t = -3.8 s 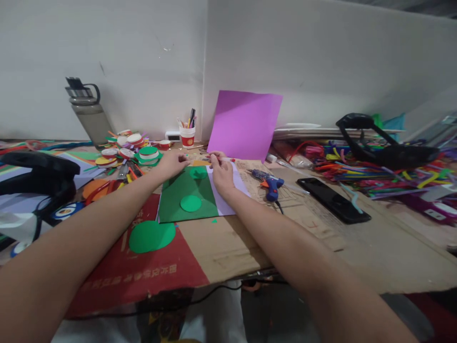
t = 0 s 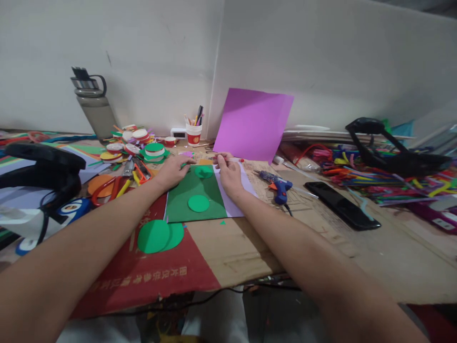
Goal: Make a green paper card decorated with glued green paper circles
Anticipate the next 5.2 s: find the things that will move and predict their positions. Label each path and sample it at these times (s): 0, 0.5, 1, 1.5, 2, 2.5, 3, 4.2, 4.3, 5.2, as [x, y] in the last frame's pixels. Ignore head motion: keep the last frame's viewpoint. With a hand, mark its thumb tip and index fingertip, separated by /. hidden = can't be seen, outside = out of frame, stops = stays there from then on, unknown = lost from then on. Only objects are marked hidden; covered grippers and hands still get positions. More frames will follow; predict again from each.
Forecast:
white pen with red ends: [230, 160] [231, 160] [230, 160] [230, 160] [232, 160] [240, 156] [233, 157] [234, 156] [232, 156] [219, 159]
left hand: [189, 165]/[196, 163] [188, 163]/[195, 162] [193, 174]/[199, 174] [192, 174]/[199, 174] [188, 166]/[198, 165] [191, 175]/[202, 175] [190, 168]/[200, 166] [195, 174]/[203, 173] stops
right hand: [220, 154]/[215, 157] [220, 154]/[215, 156] [219, 154]/[215, 157] [219, 154]/[214, 156] [221, 154]/[216, 156] [229, 149]/[223, 152] [223, 153]/[219, 157] [226, 150]/[221, 154] [222, 152]/[217, 157] [209, 156]/[208, 165]

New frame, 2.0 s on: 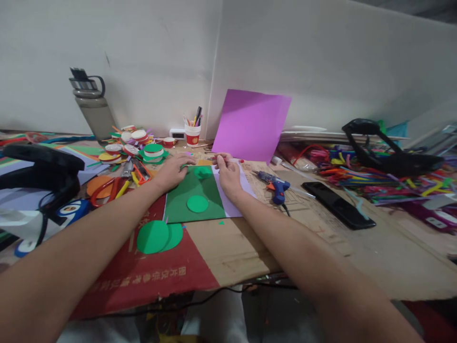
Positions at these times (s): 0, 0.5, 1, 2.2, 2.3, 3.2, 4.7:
white pen with red ends: [230, 161] [238, 157] [231, 158] [232, 157] [230, 157] [217, 160] [216, 161]
left hand: [187, 167]/[196, 166] [189, 176]/[201, 176] [188, 169]/[198, 167] [194, 175]/[202, 174] stops
right hand: [220, 155]/[214, 157] [227, 150]/[221, 153] [222, 154]/[217, 158] [224, 151]/[219, 155] [220, 153]/[216, 158] [208, 156]/[207, 166] [209, 160]/[208, 167]

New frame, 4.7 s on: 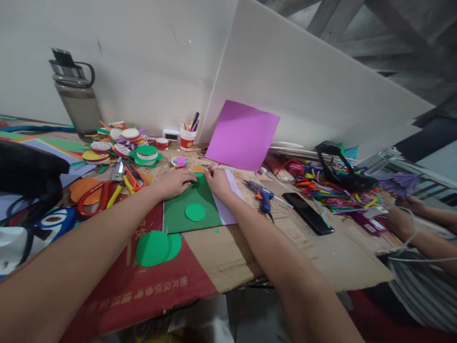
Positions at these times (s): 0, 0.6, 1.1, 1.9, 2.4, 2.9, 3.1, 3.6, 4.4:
white pen with red ends: [212, 170] [212, 170] [213, 169] [217, 168] [213, 168] [209, 166] [207, 165] [203, 165] [197, 165]
right hand: [205, 168]/[204, 174] [209, 171]/[207, 175] [208, 173]/[206, 178] [210, 168]/[207, 174] [205, 167]/[203, 173] [202, 166]/[201, 172] [200, 165]/[199, 172] [196, 165]/[195, 170] [190, 166]/[190, 172]

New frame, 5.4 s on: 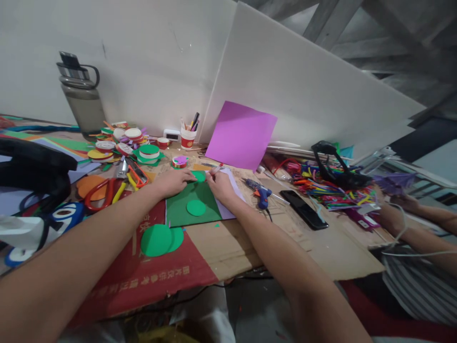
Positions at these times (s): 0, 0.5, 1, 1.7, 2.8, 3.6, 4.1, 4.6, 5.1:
white pen with red ends: [215, 171] [209, 172] [214, 169] [202, 175] [221, 171] [212, 174] [213, 175] [206, 166] [202, 165]
left hand: [185, 182]/[196, 181] [185, 183]/[197, 182] [182, 181]/[195, 177] [182, 180]/[192, 174] [186, 181]/[196, 182] [188, 178]/[197, 177] [206, 190]/[201, 188] [212, 197]/[201, 188] [211, 203]/[201, 190]
right hand: [207, 173]/[207, 180] [201, 174]/[201, 182] [204, 170]/[202, 178] [195, 175]/[195, 182] [211, 169]/[208, 174] [206, 174]/[202, 175] [206, 171]/[202, 175] [196, 166]/[194, 169] [194, 165]/[193, 169]

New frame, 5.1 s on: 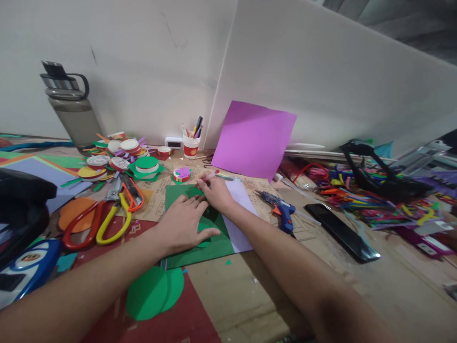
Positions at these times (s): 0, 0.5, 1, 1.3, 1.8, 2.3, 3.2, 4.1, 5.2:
white pen with red ends: [208, 178] [206, 179] [206, 181] [206, 181] [206, 179] [223, 173] [221, 188] [207, 190] [208, 190]
left hand: [220, 230]/[208, 210] [220, 231]/[208, 211] [221, 231]/[208, 211] [221, 231]/[208, 209] [221, 232]/[208, 208] [219, 227]/[207, 208] [194, 187]/[196, 188] [195, 191]/[196, 191] [194, 191]/[196, 191]
right hand: [198, 179]/[198, 183] [197, 180]/[196, 186] [196, 182]/[195, 187] [196, 182]/[196, 189] [197, 183]/[198, 191] [210, 173]/[208, 177] [212, 188]/[207, 191] [198, 192]/[195, 195] [199, 193]/[198, 200]

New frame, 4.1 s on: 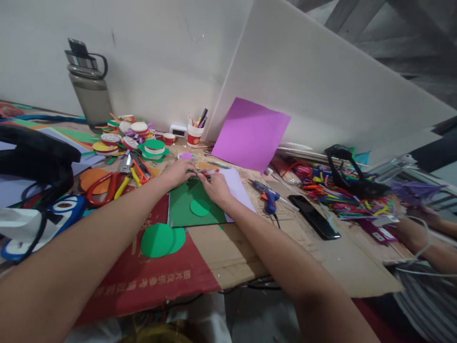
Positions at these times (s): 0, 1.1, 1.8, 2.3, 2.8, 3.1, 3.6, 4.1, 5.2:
large green paper circle: [196, 176] [196, 176] [196, 176] [203, 174] [187, 158] [171, 163] [161, 194] [147, 253] [166, 257]
white pen with red ends: [206, 172] [208, 172] [226, 168] [223, 168] [224, 167] [229, 165] [218, 179] [223, 176] [227, 176]
left hand: [196, 174]/[196, 175] [195, 174]/[196, 174] [198, 174]/[198, 169] [198, 178]/[203, 167] [189, 159]/[186, 159] [171, 157]/[169, 152] [169, 180]/[170, 179] [162, 224]/[164, 220] [206, 215]/[207, 198]
right hand: [199, 173]/[196, 177] [200, 174]/[198, 180] [214, 165]/[210, 170] [217, 165]/[211, 172] [217, 165]/[211, 170] [222, 162]/[216, 161] [208, 175]/[205, 169] [216, 173]/[212, 169] [226, 179]/[225, 179]

